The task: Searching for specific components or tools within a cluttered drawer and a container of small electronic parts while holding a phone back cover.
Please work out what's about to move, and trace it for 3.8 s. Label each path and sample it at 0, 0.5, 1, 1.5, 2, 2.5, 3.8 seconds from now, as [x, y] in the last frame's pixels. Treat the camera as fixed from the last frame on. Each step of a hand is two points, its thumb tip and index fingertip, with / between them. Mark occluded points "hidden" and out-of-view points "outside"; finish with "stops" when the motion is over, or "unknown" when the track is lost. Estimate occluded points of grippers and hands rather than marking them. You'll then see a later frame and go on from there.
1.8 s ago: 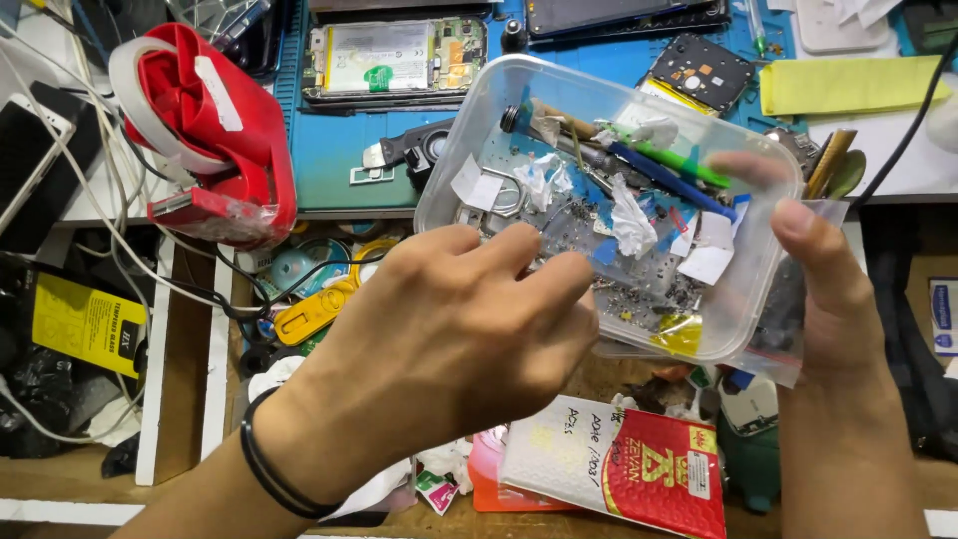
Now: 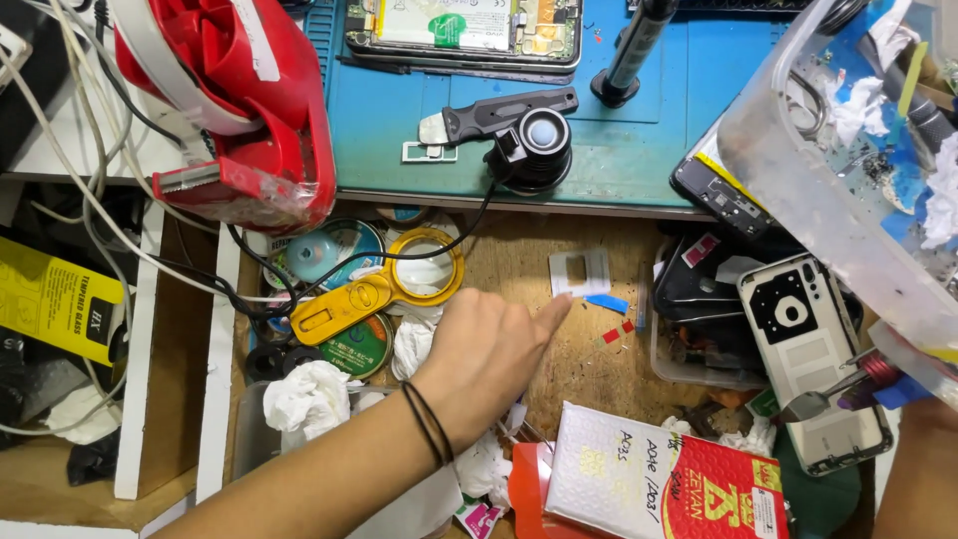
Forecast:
clear plastic parts container: hidden hidden [792, 185] [845, 188] [860, 194] [910, 197] [955, 188]
red and white padded envelope: [666, 482] [666, 482] [666, 482] [666, 482] [663, 463] [700, 467] [596, 438]
flat orange package: [531, 491] [531, 491] [531, 491] [531, 491] [531, 491] hidden [584, 472]
small white plastic frame: [579, 271] [631, 226] stops
metal tweezers: hidden [524, 421] [524, 421] [537, 399] [530, 378] [524, 358] [524, 358]
small clear zip bag: hidden hidden [854, 361] [922, 373] [939, 377] outside outside
left hand: [518, 327]/[570, 293] [515, 309]/[531, 306] [476, 365]/[479, 372] [450, 363]/[475, 367] [526, 455]/[567, 397] [595, 463]/[652, 434] [561, 514]/[564, 458]

